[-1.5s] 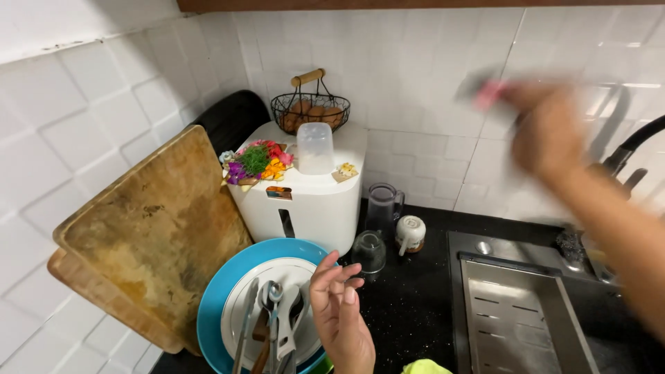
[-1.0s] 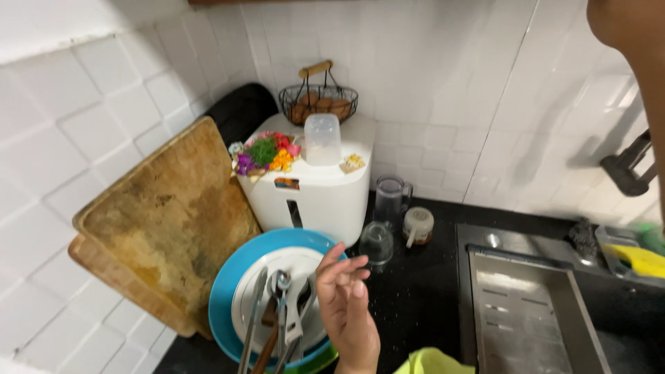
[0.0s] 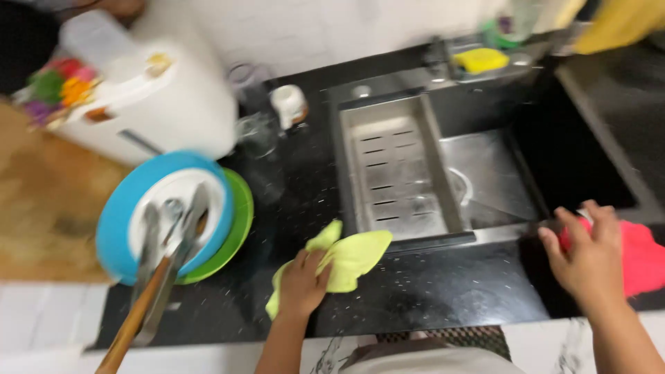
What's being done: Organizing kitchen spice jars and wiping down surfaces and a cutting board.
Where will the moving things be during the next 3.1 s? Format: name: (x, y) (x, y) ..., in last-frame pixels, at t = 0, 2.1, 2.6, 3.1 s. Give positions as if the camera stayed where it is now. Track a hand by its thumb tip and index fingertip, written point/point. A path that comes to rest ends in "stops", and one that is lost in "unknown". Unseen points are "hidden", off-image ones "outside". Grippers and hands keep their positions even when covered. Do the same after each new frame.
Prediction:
lime green cloth: (338, 260) (256, 199) (270, 174) (264, 165)
right hand: (542, 237)/(557, 219) (250, 158)/(257, 135) (258, 129)/(262, 115) (262, 178)/(269, 156)

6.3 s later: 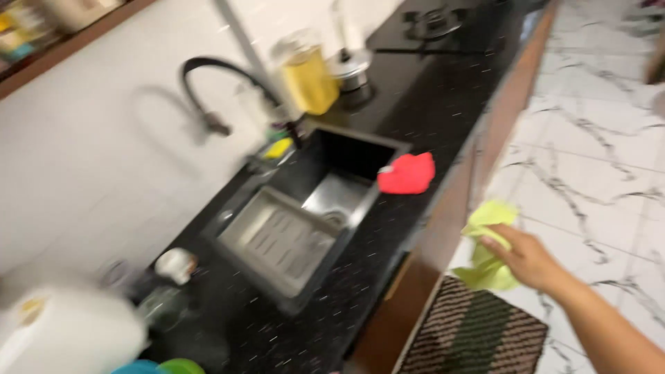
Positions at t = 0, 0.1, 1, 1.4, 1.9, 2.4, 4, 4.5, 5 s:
lime green cloth: (486, 247) (500, 284) (650, 254) outside outside outside hidden outside outside
right hand: (487, 241)/(484, 233) (521, 262)/(513, 253) outside outside outside outside unknown

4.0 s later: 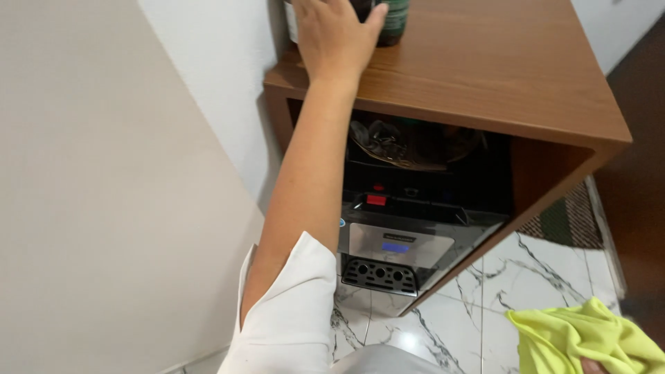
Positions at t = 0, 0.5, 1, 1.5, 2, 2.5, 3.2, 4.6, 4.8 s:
black supplement bottle: (362, 8) (391, 37) (360, 176) (331, 313) outside outside outside outside outside
left hand: (387, 5)/outside (370, 13)/(357, 32) unknown

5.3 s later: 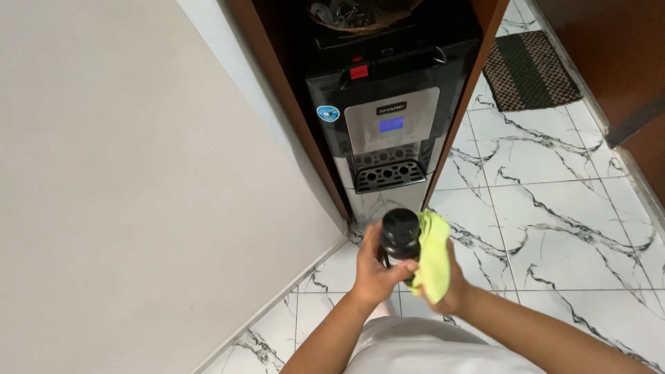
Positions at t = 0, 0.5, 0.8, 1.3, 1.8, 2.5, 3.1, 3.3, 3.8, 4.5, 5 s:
lime green cloth: (432, 256) (403, 187) (394, 205) (368, 171) (420, 183) (531, 138) (554, 126) (558, 128) (582, 43) (518, 112) (542, 149)
black supplement bottle: (400, 240) (382, 215) (360, 195) (366, 187) (390, 145) outside outside stops
green-capped supplement bottle: hidden hidden hidden hidden outside outside outside outside outside (480, 153) (512, 132)
left hand: (418, 266)/(393, 217) (396, 248)/(373, 192) (360, 207)/(356, 177) (388, 208)/(355, 166) (418, 166)/(383, 124) outside outside outside (434, 23)/outside (486, 166)/(474, 135) (519, 138)/(506, 114)
right hand: (422, 281)/(422, 231) (407, 215)/(391, 184) (382, 231)/(376, 202) (376, 165)/(355, 180) (405, 149)/(393, 165) (548, 124)/(533, 118) (568, 113)/(559, 102) (577, 111)/(569, 99) (594, 60)/(594, 32) (498, 142)/(498, 118) (536, 166)/(542, 125)

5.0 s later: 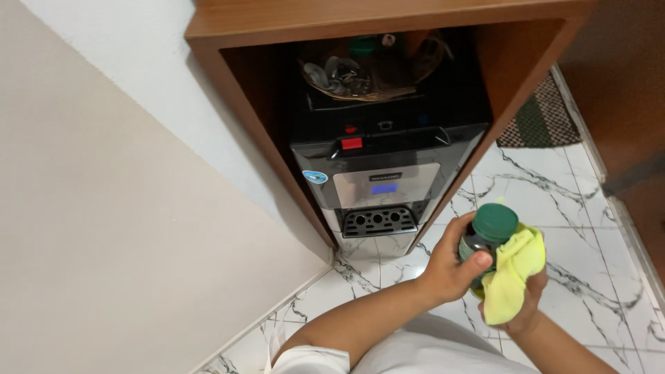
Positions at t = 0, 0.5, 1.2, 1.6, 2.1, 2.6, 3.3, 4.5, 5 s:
lime green cloth: (515, 270) (557, 240) (548, 227) (486, 249) (475, 205) (405, 208) (468, 220) outside outside
green-capped supplement bottle: (486, 241) (505, 250) (503, 228) (463, 221) (444, 236) (448, 253) (398, 197) outside outside
left hand: (488, 264)/(482, 220) (504, 272)/(495, 222) (483, 251)/(471, 202) (443, 226)/(442, 192) (452, 244)/(434, 205) (451, 276)/(433, 230) (428, 218)/(372, 164) outside outside
right hand: (506, 295)/(520, 237) (507, 290)/(516, 223) (518, 251)/(528, 196) (468, 279)/(469, 244) (468, 259)/(463, 203) (415, 238)/(406, 224) (488, 187)/(448, 188) outside outside

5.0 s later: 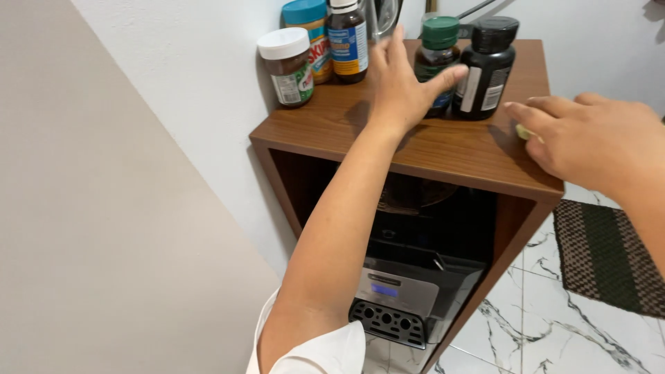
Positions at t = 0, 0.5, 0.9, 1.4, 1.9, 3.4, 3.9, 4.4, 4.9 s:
lime green cloth: (525, 132) (582, 145) (550, 302) (562, 340) outside outside outside (486, 325) (451, 299)
Nutella jar with white lid: (288, 69) (292, 59) (305, 63) (287, 66) (445, 347) (508, 355) (490, 361) outside outside
left hand: (457, 74)/(394, 24) (323, 82)/(269, 30) (326, 86)/(271, 32) (314, 94)/(251, 51) outside/(423, 317) outside/(496, 302) outside/(501, 333) outside/(457, 339) outside/(425, 325)
right hand: (535, 140)/(515, 103) (580, 158)/(586, 132) (565, 310)/(581, 289) (597, 353)/(620, 333) outside outside outside (498, 357)/(465, 317) (471, 317)/(441, 313)

